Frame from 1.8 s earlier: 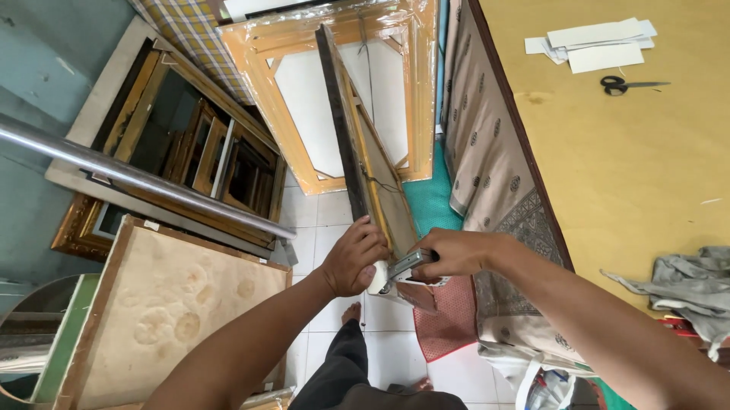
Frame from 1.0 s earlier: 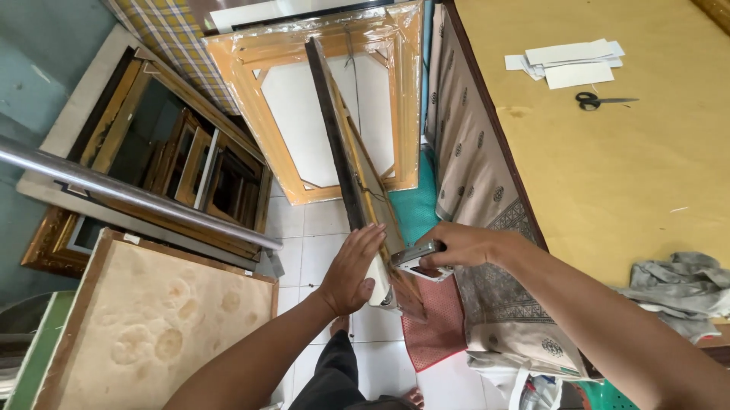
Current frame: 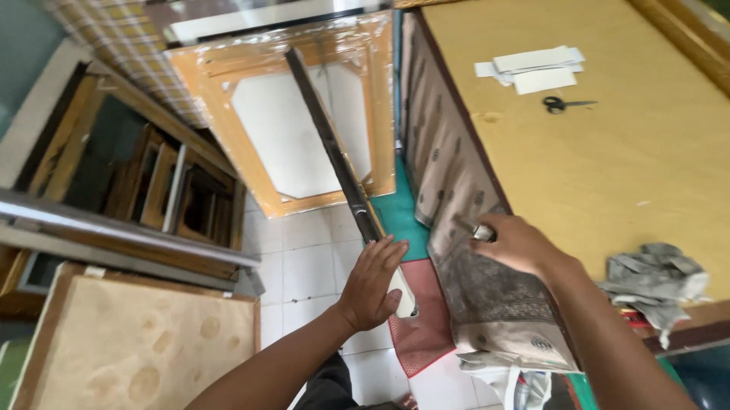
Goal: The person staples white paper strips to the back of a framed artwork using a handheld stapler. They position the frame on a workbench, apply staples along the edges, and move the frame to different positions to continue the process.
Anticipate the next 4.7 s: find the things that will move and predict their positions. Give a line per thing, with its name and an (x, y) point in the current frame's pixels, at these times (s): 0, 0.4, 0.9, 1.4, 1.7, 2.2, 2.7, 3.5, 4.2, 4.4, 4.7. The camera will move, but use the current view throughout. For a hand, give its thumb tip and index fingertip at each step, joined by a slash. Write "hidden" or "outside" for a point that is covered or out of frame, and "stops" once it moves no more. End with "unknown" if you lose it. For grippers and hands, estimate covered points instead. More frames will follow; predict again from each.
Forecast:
dark-framed glazed artwork: (351, 191) (399, 166) (408, 185) (430, 179) (435, 168) (449, 154) (440, 115) (439, 133) stops
metal staple gun: (485, 233) (593, 231) (606, 251) stops
white paper strip: (532, 59) (532, 59) (532, 59) (532, 59) (532, 59) (532, 59) (532, 59) outside (427, 9) (427, 16) (431, 19)
white paper strip: (403, 296) (471, 271) hidden hidden hidden hidden hidden hidden hidden hidden hidden
left hand: (397, 289)/(409, 248) (473, 260)/(471, 243) (464, 211)/(487, 180) (477, 214)/(516, 184) (485, 198)/(524, 173) (484, 67)/(489, 65) (458, 21)/(464, 20) (420, 13)/(433, 31) (380, 25)/(387, 29) (391, 24)/(396, 21) (415, 10)/outside
right hand: (464, 242)/(479, 228) (573, 242)/(595, 233) (481, 241)/(510, 234) (502, 236)/(537, 234) (521, 218)/(543, 228) (514, 104)/(518, 121) (487, 59)/(508, 45) (467, 3)/(463, 2) (436, 8)/(438, 15) (435, 15)/(440, 22) (436, 22)/(443, 26)

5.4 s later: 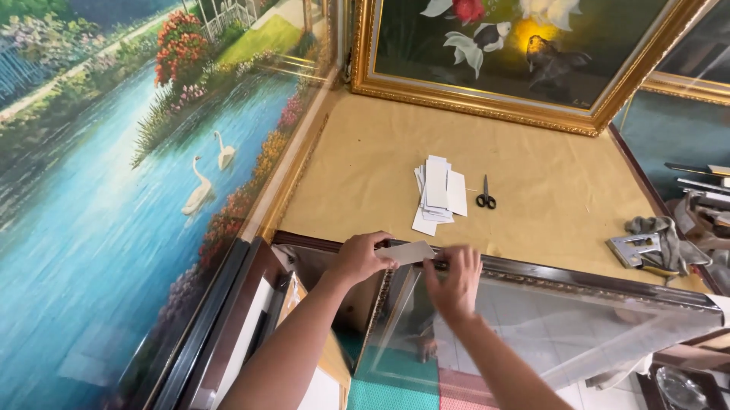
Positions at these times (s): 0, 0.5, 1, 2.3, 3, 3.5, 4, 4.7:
dark-framed glazed artwork: (525, 330) (531, 326) (526, 328) (492, 324) (539, 351) (501, 383) outside outside
metal staple gun: (634, 249) (634, 249) (634, 249) (630, 243) (580, 218) (471, 329) (428, 382) (443, 379)
white paper strip: (406, 253) (407, 241) (397, 246) (371, 269) (380, 299) (392, 358) outside outside
left hand: (395, 265)/(395, 241) (393, 262)/(392, 241) (391, 263)/(391, 235) (362, 285)/(377, 255) (374, 309)/(385, 283) (383, 372)/(395, 346) outside/(381, 403) outside
right hand: (422, 264)/(432, 260) (402, 271)/(394, 241) (397, 255)/(397, 236) (643, 261)/(634, 251) (599, 235)/(600, 229) (478, 320)/(471, 331) (413, 359)/(424, 374) (437, 383)/(436, 384)

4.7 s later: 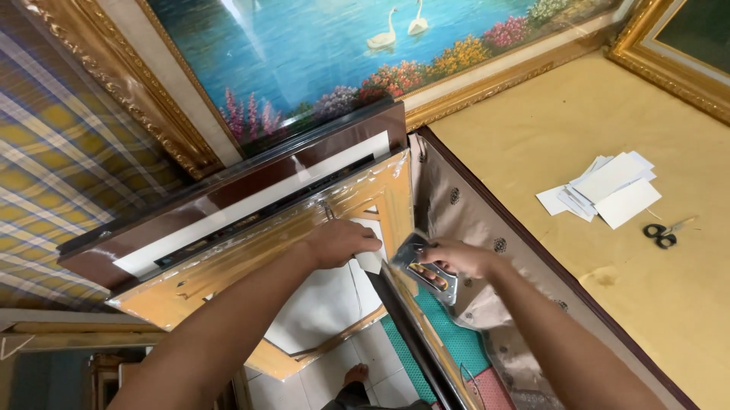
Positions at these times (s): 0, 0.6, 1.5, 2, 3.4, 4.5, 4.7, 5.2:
dark-framed glazed artwork: (428, 353) (413, 347) (443, 359) (500, 359) (416, 289) (447, 299) (448, 295) (413, 316)
metal staple gun: (424, 268) (398, 261) (615, 271) (699, 309) stops
white paper strip: (370, 260) (362, 261) (391, 240) (454, 211) (405, 199) (408, 197) (408, 197) (401, 215)
left hand: (352, 253)/(370, 252) (346, 256)/(367, 250) (375, 234)/(391, 228) (433, 208)/(452, 204) (400, 163)/(411, 185) (411, 192)/(419, 205) (417, 192)/(421, 199) (406, 221)/(412, 214)
right hand: (416, 260)/(418, 269) (390, 240)/(397, 256) (592, 283)/(628, 276) (526, 212)/(533, 218) (405, 184)/(422, 189) (410, 178)/(423, 175) (411, 165)/(423, 168) (379, 203)/(399, 188)

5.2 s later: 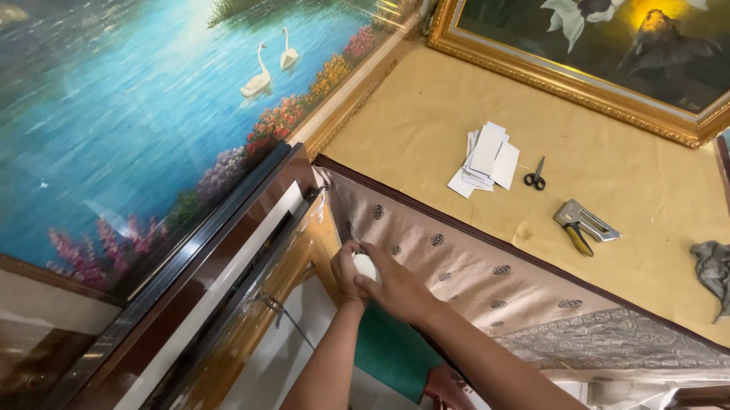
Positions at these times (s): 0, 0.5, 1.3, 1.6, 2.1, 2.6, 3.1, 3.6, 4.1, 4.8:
dark-framed glazed artwork: (439, 364) (447, 357) (427, 358) (429, 340) (445, 361) (424, 393) outside outside outside outside
metal staple gun: (584, 225) (584, 225) (584, 225) (586, 218) (514, 209) (382, 312) (347, 351) (346, 336) (323, 350) (327, 350)
white paper strip: (365, 266) (378, 250) (351, 274) (355, 271) (360, 281) (326, 331) (302, 358) (292, 374) (290, 378) (291, 380)
left hand: (365, 266)/(360, 253) (356, 233)/(363, 238) (336, 251)/(343, 252) (341, 250)/(350, 252) (343, 252)/(351, 259) (304, 304)/(317, 308) (278, 330)/(293, 333) (268, 346)/(283, 348) (266, 352)/(269, 340) (268, 353)/(270, 342)
right hand: (355, 274)/(360, 244) (374, 256)/(378, 243) (537, 245)/(549, 224) (565, 241)/(583, 219) (515, 204)/(509, 211) (381, 270)/(378, 299) (325, 317)/(335, 349) (348, 331)/(345, 335) (303, 325)/(311, 354) (304, 329)/(315, 353)

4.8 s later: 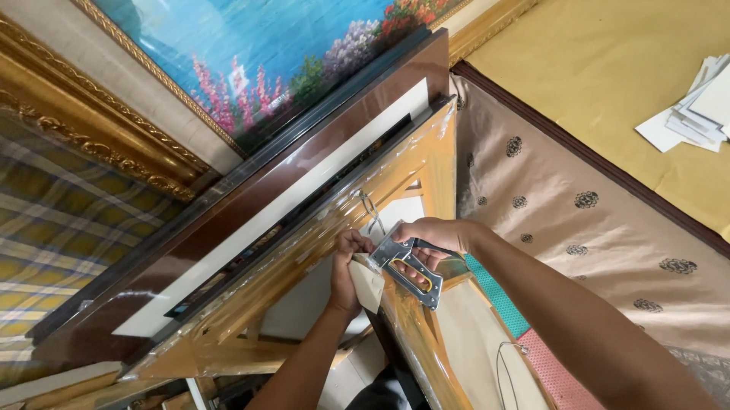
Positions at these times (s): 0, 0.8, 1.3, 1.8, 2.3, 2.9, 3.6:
dark-framed glazed artwork: (456, 359) (473, 354) (630, 386) outside outside outside outside
metal staple gun: (408, 268) (469, 257) outside outside outside stops
white paper strip: (366, 284) (393, 261) (541, 176) (670, 125) (697, 127) (659, 155) outside
left hand: (351, 250)/(356, 242) (378, 228)/(399, 240) (650, 204)/(644, 175) outside outside outside outside
right hand: (390, 238)/(395, 267) (476, 274)/(467, 265) (727, 236)/outside outside outside outside outside

